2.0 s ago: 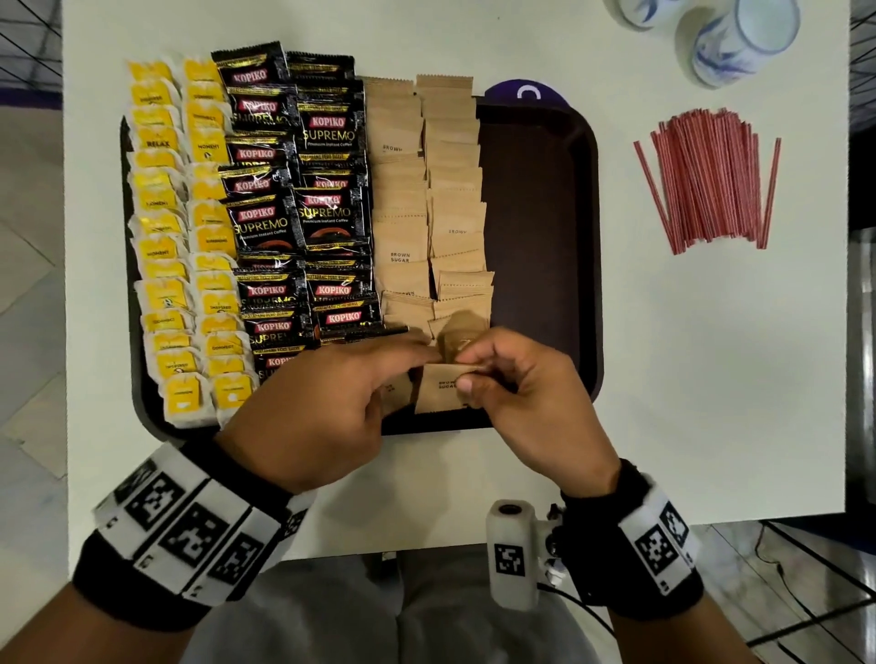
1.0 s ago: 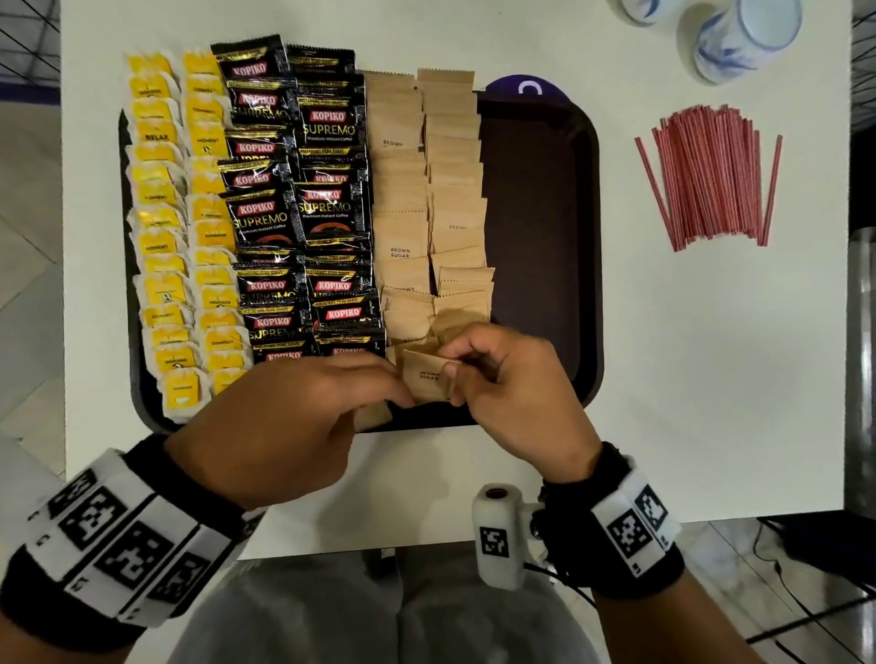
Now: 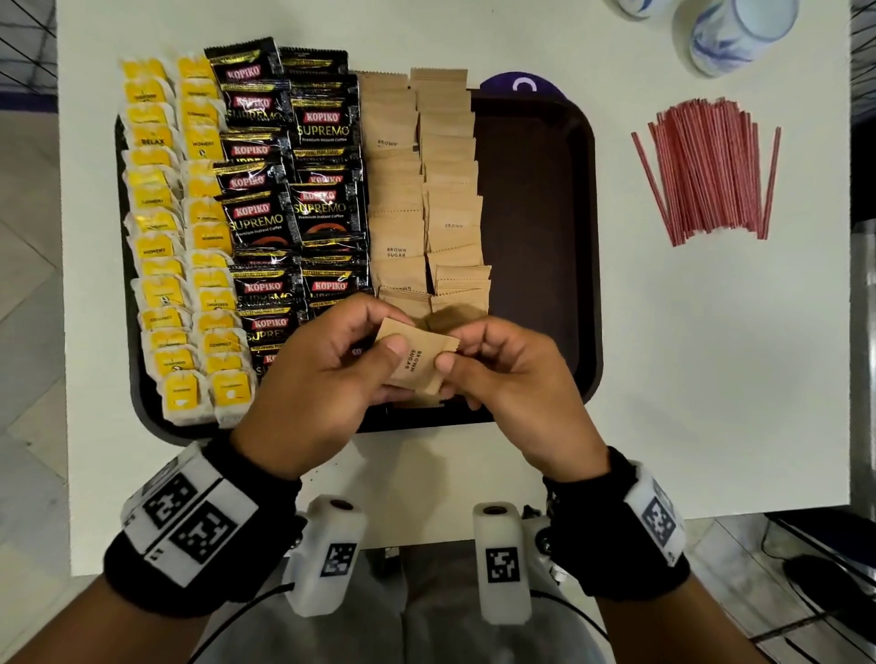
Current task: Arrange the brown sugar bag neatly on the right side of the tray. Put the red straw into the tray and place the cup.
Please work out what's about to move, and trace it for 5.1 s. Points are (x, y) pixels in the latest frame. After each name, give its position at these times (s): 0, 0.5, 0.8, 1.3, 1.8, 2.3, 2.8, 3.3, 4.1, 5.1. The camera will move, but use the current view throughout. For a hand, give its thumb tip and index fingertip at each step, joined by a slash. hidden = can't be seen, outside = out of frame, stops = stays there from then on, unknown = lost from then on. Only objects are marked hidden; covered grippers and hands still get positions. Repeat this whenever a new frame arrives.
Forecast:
brown sugar packet: (415, 357) (436, 353) (477, 373) (474, 371) (474, 371) (474, 371) (474, 371) (474, 371) hidden hidden
bunch of red straws: (708, 168) (708, 168) (708, 168) (708, 168) (708, 168) (708, 168) (708, 168) (708, 168) (706, 169) (687, 168)
left hand: (399, 343)/(414, 335) (403, 343)/(415, 337) (390, 344)/(404, 335) (411, 358)/(430, 337) (454, 378)/(458, 336) (442, 377)/(453, 341) (444, 380)/(456, 346) (442, 369)/(452, 319) (509, 315)/(529, 277) (544, 331)/(565, 302)
right hand: (440, 361)/(442, 352) (465, 359)/(471, 345) (501, 356)/(488, 349) (497, 351)/(497, 317) (505, 363)/(494, 326) (506, 357)/(496, 319) (499, 346)/(486, 307) (509, 314)/(490, 272) (667, 184)/(805, 160) (675, 185)/(705, 182)

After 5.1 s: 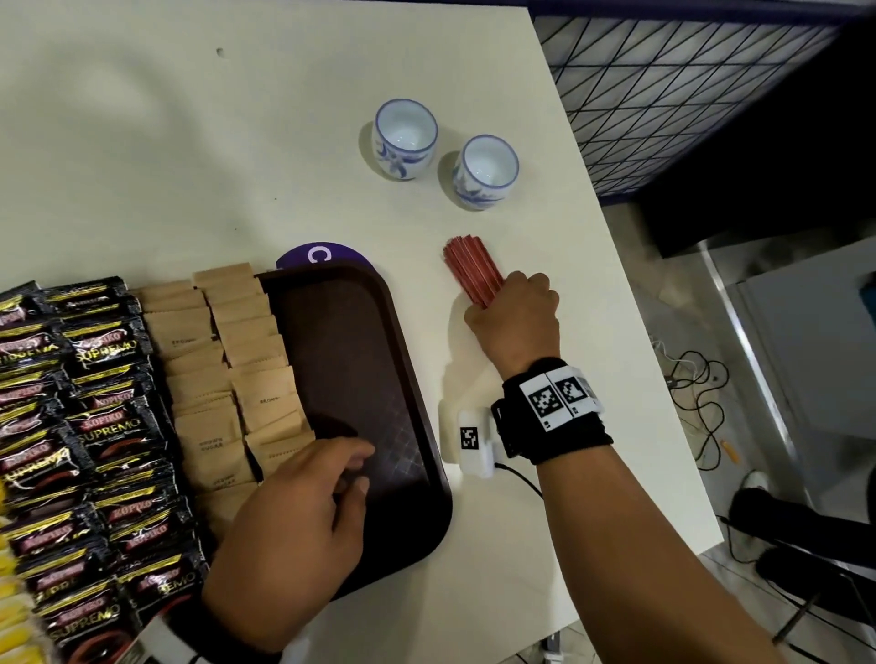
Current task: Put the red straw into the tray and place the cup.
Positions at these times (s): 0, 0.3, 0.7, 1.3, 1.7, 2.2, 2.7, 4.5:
bunch of red straws: (486, 285) (483, 285) (478, 289) (469, 292) (473, 289) (477, 291) (468, 309) hidden
left hand: (366, 492)/(380, 457) (379, 497)/(391, 460) (380, 502)/(395, 461) (380, 496)/(393, 456) (382, 496)/(397, 455) (387, 501)/(401, 460) (384, 500)/(398, 459) (504, 410)/(522, 381)
right hand: (479, 302)/(505, 292) (483, 301)/(505, 294) (483, 305)/(500, 294) (481, 315)/(494, 299) (486, 315)/(497, 297) (490, 316)/(497, 309) (475, 329)/(493, 312) unknown

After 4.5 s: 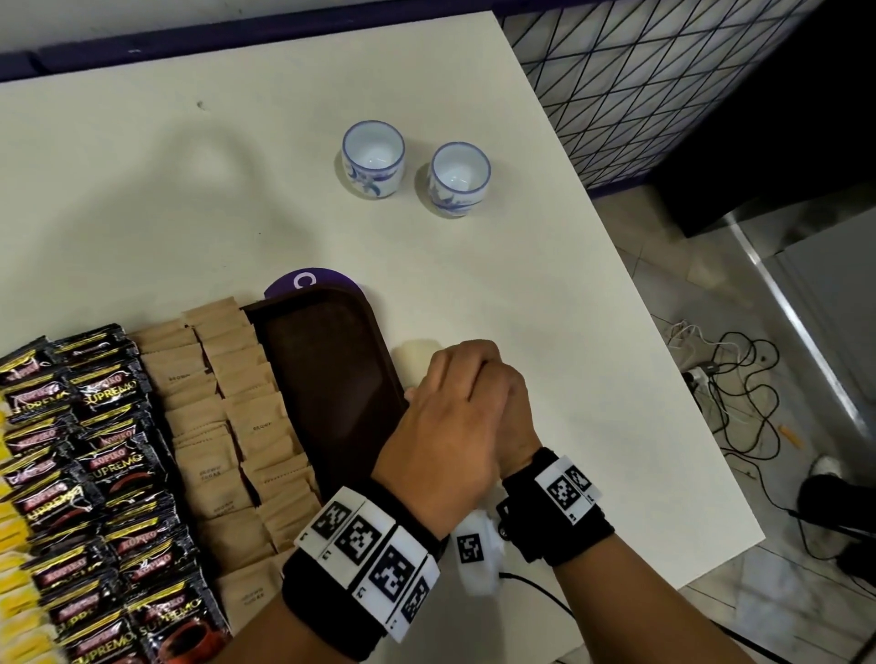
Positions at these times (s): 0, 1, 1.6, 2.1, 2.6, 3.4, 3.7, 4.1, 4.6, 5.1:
bunch of red straws: hidden hidden hidden hidden (373, 394) (343, 379) (341, 372) (334, 343) (339, 346) (334, 353)
left hand: (481, 418)/(502, 386) (486, 412)/(512, 387) (475, 416)/(497, 399) (465, 383)/(479, 372) (399, 397)/(397, 374) outside outside outside outside outside

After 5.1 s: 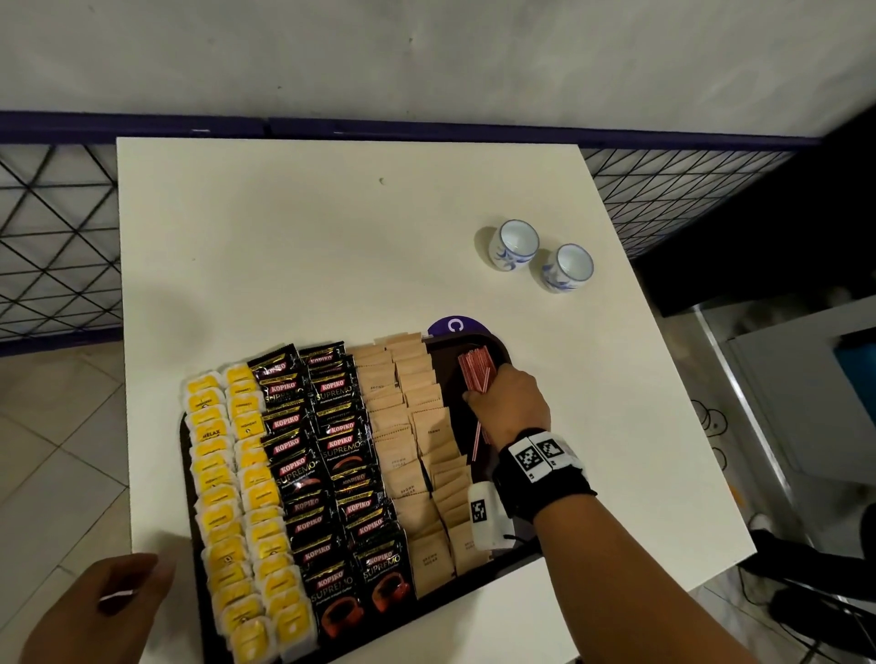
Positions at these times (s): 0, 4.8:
bunch of red straws: (482, 382) (462, 291)

